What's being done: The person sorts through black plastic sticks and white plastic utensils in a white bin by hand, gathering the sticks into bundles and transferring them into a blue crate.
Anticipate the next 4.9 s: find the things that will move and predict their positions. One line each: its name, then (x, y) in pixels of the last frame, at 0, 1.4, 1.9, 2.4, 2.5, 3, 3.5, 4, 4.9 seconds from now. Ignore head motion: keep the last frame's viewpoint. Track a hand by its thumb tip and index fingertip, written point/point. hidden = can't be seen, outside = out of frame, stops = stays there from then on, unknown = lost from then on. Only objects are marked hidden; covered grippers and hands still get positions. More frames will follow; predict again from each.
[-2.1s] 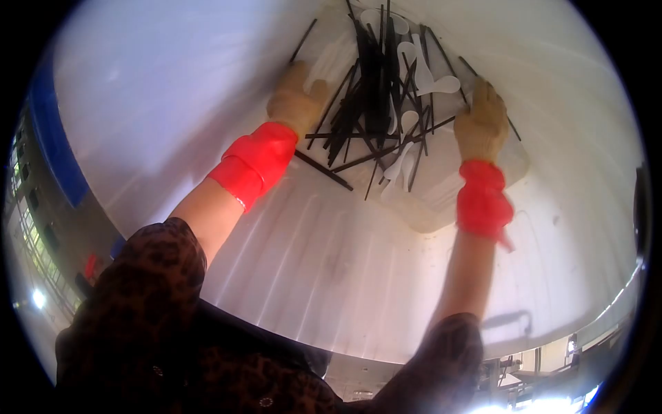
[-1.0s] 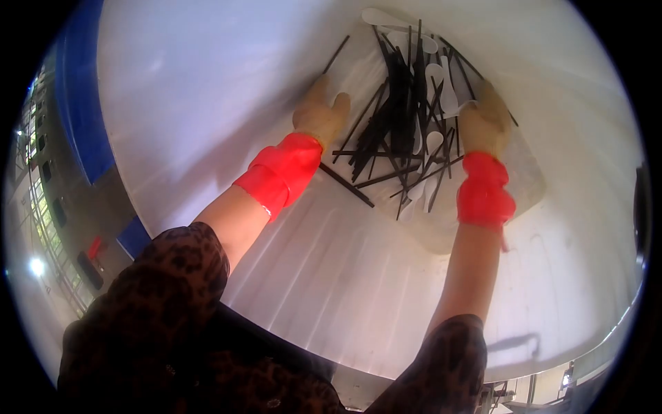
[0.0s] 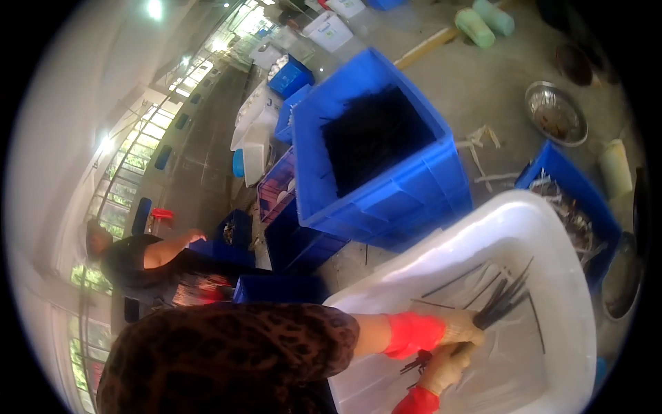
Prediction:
bundle of black sticks: (476, 323) hidden (116, 376) (112, 356) (123, 359) (91, 306) (144, 344) (137, 363) (183, 332)

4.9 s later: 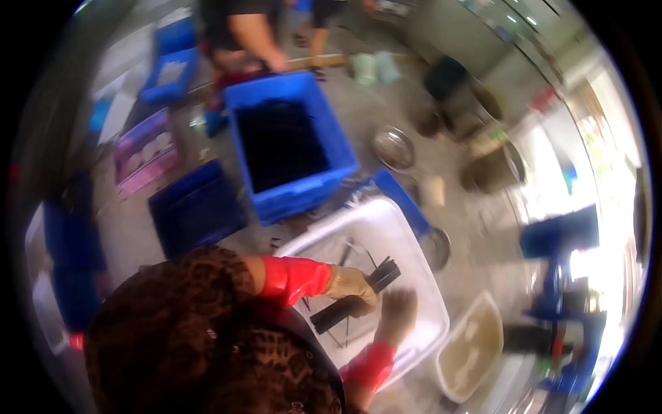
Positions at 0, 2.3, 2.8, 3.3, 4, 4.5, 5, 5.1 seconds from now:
white plastic bin: (364, 290) (374, 405) (377, 403) (356, 362) (353, 331) (345, 338) stops
small bundle of black sticks: (346, 264) (346, 264) (346, 264) (346, 264) (346, 264) (364, 344) (348, 333) (345, 333)
left hand: (371, 307)/(366, 309) outside outside (278, 339)/(268, 322) (304, 288)/(296, 276) (329, 339)/(325, 335) (341, 342)/(338, 341) (338, 341)/(334, 340)
right hand: (404, 308)/(402, 306) outside outside (306, 397)/(294, 386) (328, 353)/(326, 352) (346, 349)/(349, 349) (346, 346)/(350, 345) (359, 343)/(365, 342)

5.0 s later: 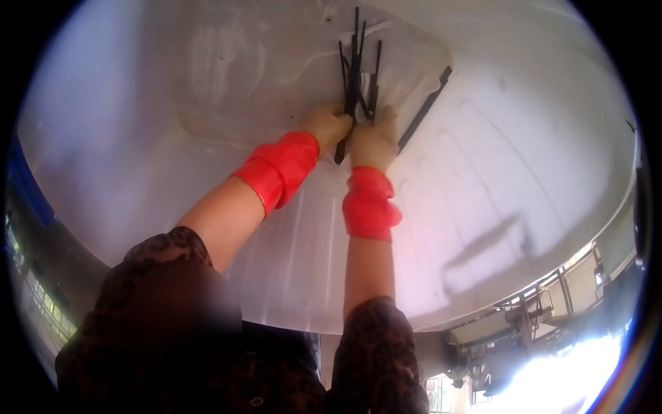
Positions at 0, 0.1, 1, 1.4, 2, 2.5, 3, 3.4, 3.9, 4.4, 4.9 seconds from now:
small bundle of black sticks: (355, 88) (353, 91) (358, 97) (352, 96) (336, 84) (222, 106) (231, 105) (229, 111) (62, 225) hidden hidden
left hand: (349, 124)/(346, 123) (347, 124)/(342, 122) (338, 112)/(336, 113) (331, 117)/(328, 115) (357, 109)/(342, 107) (257, 112)/(258, 124) (257, 119)/(254, 134) (253, 122)/(249, 131) (163, 195)/(185, 209) unknown
right hand: (372, 124)/(388, 113) (401, 100)/(415, 86) (404, 116)/(413, 105) (388, 159)/(398, 153) (335, 118)/(345, 111) (296, 143)/(305, 137) (294, 131)/(307, 124) (253, 126)/(262, 119) (195, 54)/(251, 28) unknown

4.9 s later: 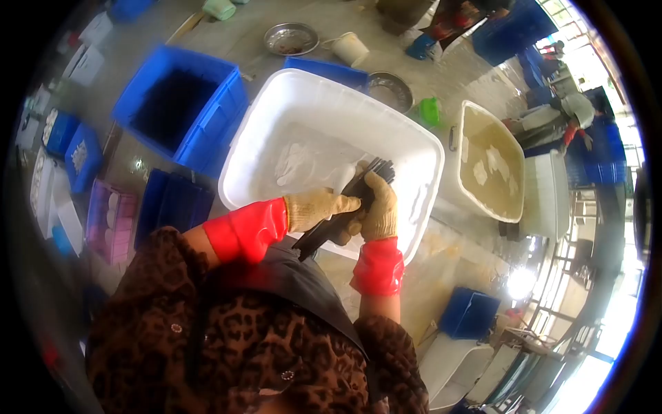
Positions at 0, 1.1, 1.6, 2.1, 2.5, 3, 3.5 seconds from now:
white plastic bin: (331, 166) (331, 166) (313, 176) (333, 168) (362, 193) (401, 307) (420, 367)
small bundle of black sticks: (343, 209) (270, 156) (151, 98) hidden hidden hidden hidden
left hand: (361, 210)/(360, 224) (243, 190)/(258, 164) (153, 106)/(152, 103) (222, 141)/(219, 141) (317, 238)/(309, 228) outside outside
right hand: (374, 185)/(362, 173) (296, 121)/(295, 128) (255, 208)/(259, 219) (285, 204)/(279, 210) (377, 291)/(364, 292) (396, 411)/(388, 411) outside

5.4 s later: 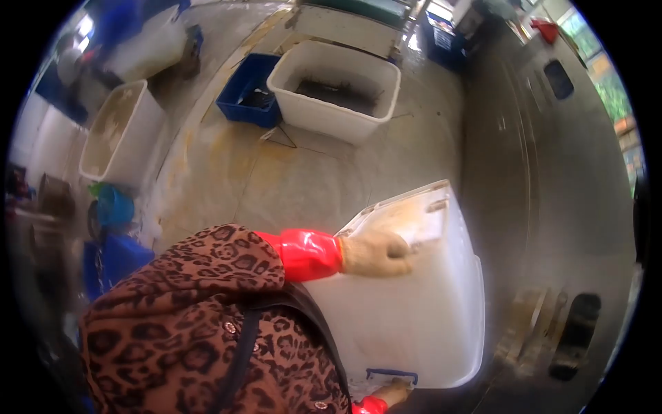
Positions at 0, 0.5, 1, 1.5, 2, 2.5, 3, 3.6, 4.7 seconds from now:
white plastic bin: (403, 295) (258, 240) (135, 211) (169, 193) (243, 115) (180, 192) stops
white plastic spoons: hidden hidden hidden hidden hidden hidden (324, 114) (328, 102) (263, 65)
left hand: (409, 272)/(399, 267) (195, 187)/(197, 192) (134, 268)/(132, 268) (167, 248)/(168, 254) (252, 131)/(253, 138) (295, 78)/(294, 84) (322, 115)/(318, 117) (330, 102)/(329, 106) (253, 58)/(256, 61)
right hand: (399, 391)/(400, 388) (313, 260)/(318, 246) (139, 264)/(153, 252) (331, 225)/(332, 224) (411, 162)/(410, 162) (387, 120)/(386, 125) (382, 133)/(384, 138) (374, 131)/(374, 136) (366, 98)/(367, 108)

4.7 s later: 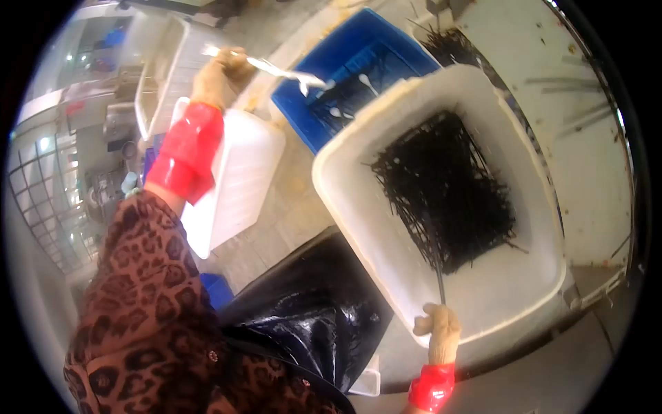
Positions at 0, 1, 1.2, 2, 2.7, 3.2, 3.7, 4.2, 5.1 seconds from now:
large bundle of black sticks: (445, 191) (445, 191) (445, 191) (443, 199) (441, 204) (459, 213) (456, 213) (452, 218) (448, 228)
left hand: (224, 55)/(240, 57) (421, 137)/(406, 125) (438, 157)/(425, 154) unknown
right hand: (442, 313)/(429, 317) (481, 247)/(487, 256) (473, 241)/(478, 248) unknown

